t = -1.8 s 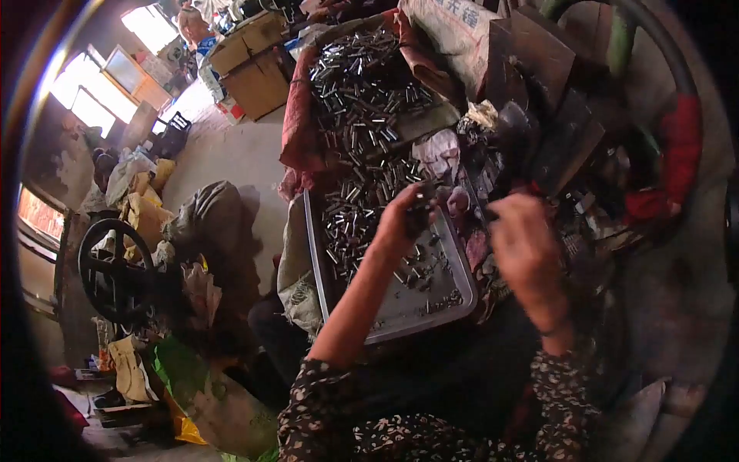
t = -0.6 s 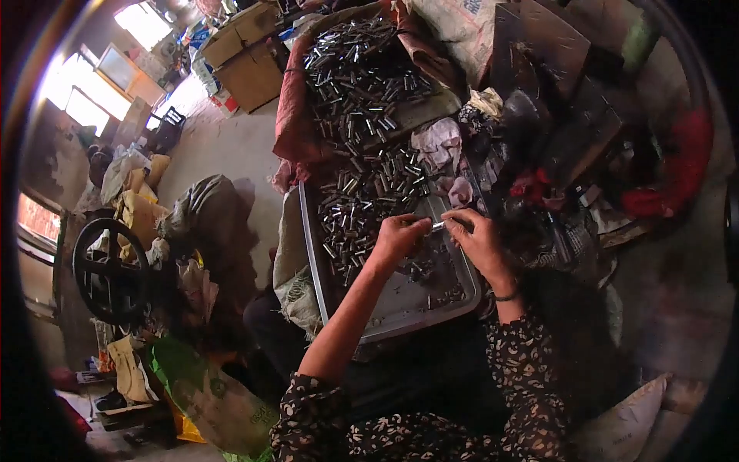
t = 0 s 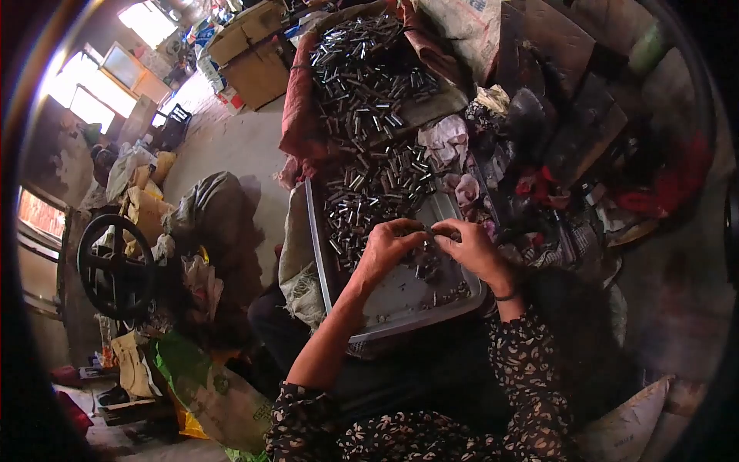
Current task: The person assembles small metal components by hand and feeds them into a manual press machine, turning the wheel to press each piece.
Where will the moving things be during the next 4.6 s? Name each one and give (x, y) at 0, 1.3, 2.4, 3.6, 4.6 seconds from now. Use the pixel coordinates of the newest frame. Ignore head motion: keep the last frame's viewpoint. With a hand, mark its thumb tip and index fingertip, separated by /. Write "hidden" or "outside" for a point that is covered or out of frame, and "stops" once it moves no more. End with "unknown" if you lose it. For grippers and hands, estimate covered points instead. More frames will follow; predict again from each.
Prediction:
handful of small metal tubes: (409, 244) (409, 246) (423, 233) (412, 247) (417, 255)
small shiny metal tube: hidden hidden (451, 218) (435, 229) (446, 237)
left hand: (422, 235)/(421, 229) (422, 249)/(417, 235) (440, 231)/(436, 230) (426, 232)/(429, 235) (434, 244)/(433, 241)
right hand: (438, 237)/(435, 226) (436, 245)/(434, 235) (459, 218)/(457, 213) (450, 217)/(446, 219) (466, 229)/(466, 219)

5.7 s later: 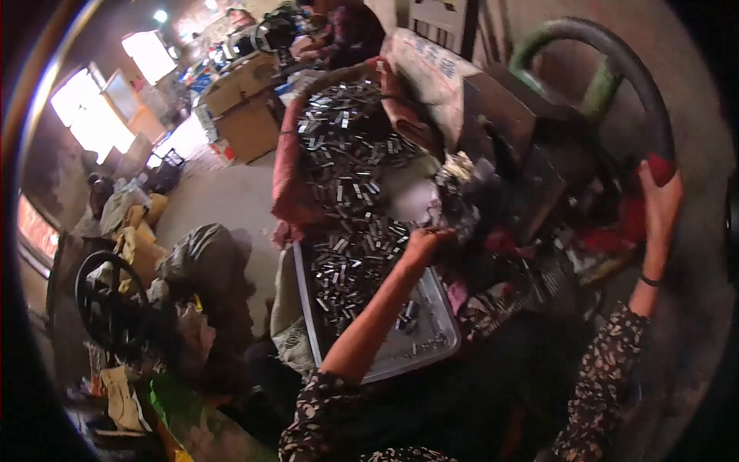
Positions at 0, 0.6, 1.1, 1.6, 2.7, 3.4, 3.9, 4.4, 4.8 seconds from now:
handful of small metal tubes: (436, 244) (453, 241) (379, 273) (382, 296) (398, 309) (395, 310) (393, 313) (421, 306) (438, 264)
small shiny metal tube: hidden hidden hidden hidden (415, 287) (412, 290) (407, 298) (443, 293) hidden
left hand: (450, 230)/(452, 231) (463, 225)/(461, 226) (364, 248)/(379, 246) (397, 285)/(390, 289) (413, 314)/(410, 293) (402, 293)/(407, 297) (404, 300)/(408, 301) (440, 296)/(439, 295) (452, 251)/(452, 257)
right hand: (645, 160)/(661, 153) (641, 193)/(668, 193) (431, 296)/(423, 290) (415, 293)/(414, 284) (423, 278)/(421, 277) (423, 282)/(420, 280) (412, 289)/(410, 291) (619, 258)/(640, 246) (638, 183)/(661, 183)

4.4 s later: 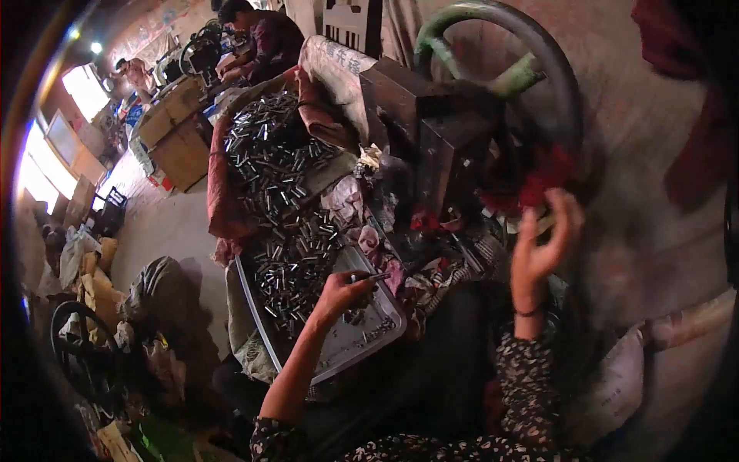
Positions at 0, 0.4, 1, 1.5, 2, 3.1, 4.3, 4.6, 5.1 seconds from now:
handful of small metal tubes: (357, 293) (366, 251) (367, 229) (374, 227) (301, 279) (280, 333) (278, 336) (302, 312) (331, 276)
small shiny metal tube: hidden hidden hidden hidden hidden hidden (315, 313) (344, 269) (354, 255)
left hand: (372, 280)/(372, 280) (377, 237)/(379, 243) (378, 216)/(377, 225) (384, 212)/(384, 214) (291, 263)/(301, 258) (263, 316)/(280, 307) (262, 319)/(271, 315) (305, 293)/(312, 286) (338, 269)/(340, 260)
right hand: (533, 208)/(553, 192) (549, 138)/(576, 134) (549, 97)/(567, 98) (546, 150)/(573, 146) (347, 294)/(342, 289) (345, 298)/(335, 298) (325, 309)/(323, 308) (350, 272)/(345, 265) (362, 252)/(359, 248)

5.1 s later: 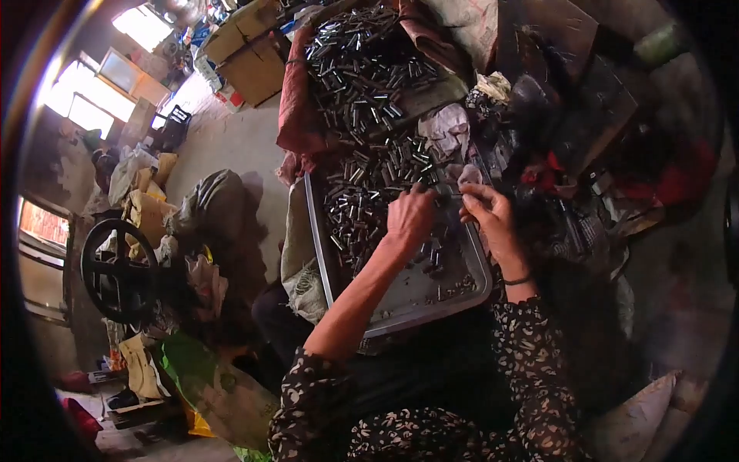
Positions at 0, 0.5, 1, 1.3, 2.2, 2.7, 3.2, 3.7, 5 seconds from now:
handful of small metal tubes: (418, 215) (418, 214) (404, 230) (405, 236) (394, 241) (429, 249) (444, 256) (470, 219) (480, 170)
small shiny metal tube: (455, 196) (456, 202) (430, 217) (429, 221) (419, 227) (452, 230) (470, 242) hidden hidden
left hand: (427, 208)/(431, 198) (434, 215)/(432, 202) (422, 225)/(422, 218) (421, 229)/(420, 223) (412, 231)/(413, 229) (445, 234)/(448, 236) (469, 250)/(470, 250) (491, 214)/(492, 216) (499, 155)/(493, 160)
right hand: (467, 195)/(462, 189) (463, 204)/(460, 199) (445, 210)/(441, 210) (440, 211)/(437, 212) (426, 218)/(425, 219) (463, 221)/(456, 228) (479, 233)/(479, 229) unknown

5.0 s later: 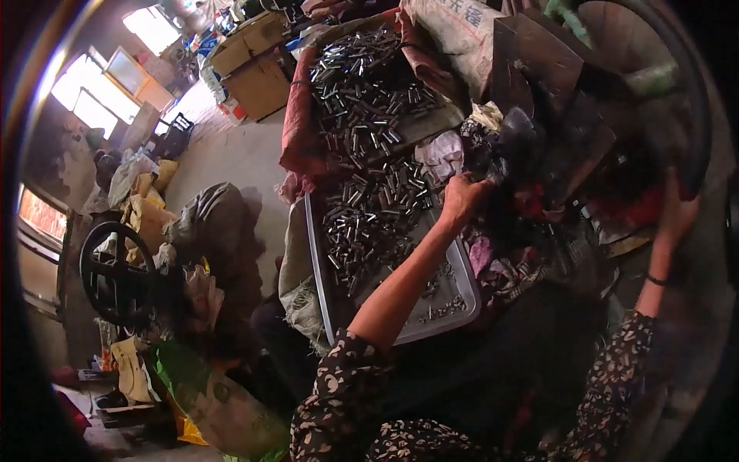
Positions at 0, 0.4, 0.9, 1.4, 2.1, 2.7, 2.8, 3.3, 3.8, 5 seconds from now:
handful of small metal tubes: (472, 196) (421, 216) (368, 262) (303, 287) (287, 273) (410, 250) (413, 248) (400, 258) (400, 263) (454, 218)
small shiny metal tube: hidden hidden hidden hidden hidden (441, 236) (441, 234) (425, 248) (425, 250) hidden
left hand: (490, 182)/(484, 187) (425, 194)/(436, 190) (356, 240)/(374, 239) (288, 272)/(302, 257) (281, 256)/(287, 253) (416, 247)/(420, 242) (420, 245)/(422, 240) (420, 259)/(422, 250) (418, 256)/(418, 249) (474, 208)/(475, 209)
right hand: (675, 165)/(699, 166) (507, 231)/(500, 219) (420, 254)/(420, 250) (408, 251)/(405, 244) (355, 294)/(353, 290) (447, 239)/(448, 230) (446, 238)/(449, 232) (439, 243)/(436, 239) (433, 242)/(432, 240) (675, 161)/(696, 167)

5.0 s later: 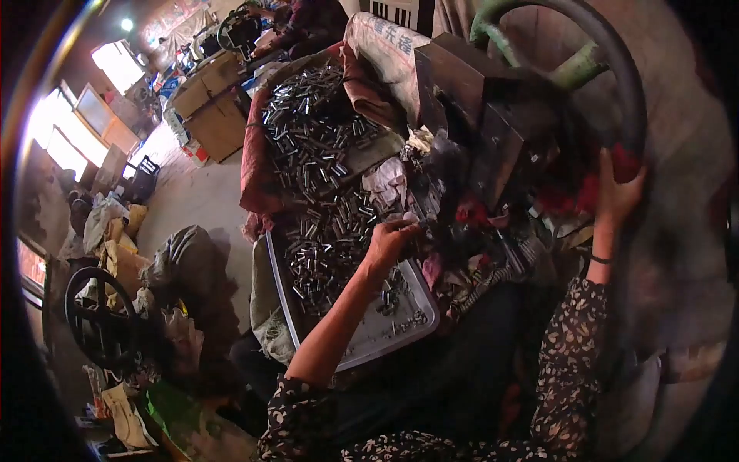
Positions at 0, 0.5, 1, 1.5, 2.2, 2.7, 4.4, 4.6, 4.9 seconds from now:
large press handwheel with green spokes and red cloth wrap: (558, 98) (560, 104) (558, 106) (544, 108) stops
handful of small metal tubes: (401, 238) (403, 217) (415, 217) (350, 243) (285, 288) (294, 294) (376, 260) (367, 261) (361, 274)
small shiny metal tube: hidden hidden hidden hidden hidden hidden (392, 245) (396, 246) (381, 257)
left hand: (417, 226)/(420, 227) (419, 204)/(422, 209) (430, 201)/(425, 201) (342, 220)/(353, 216) (269, 269)/(283, 263) (275, 275)/(293, 268) (382, 259)/(380, 260) (377, 254)/(378, 259) (369, 262)/(376, 258)
right hand: (609, 144)/(636, 144) (616, 112)/(630, 114) (606, 155)/(629, 149) (405, 256)/(393, 243) (376, 270)/(365, 265) (391, 267)/(383, 266) (398, 244)/(397, 240) (401, 245)/(400, 241) (392, 252)/(390, 249)

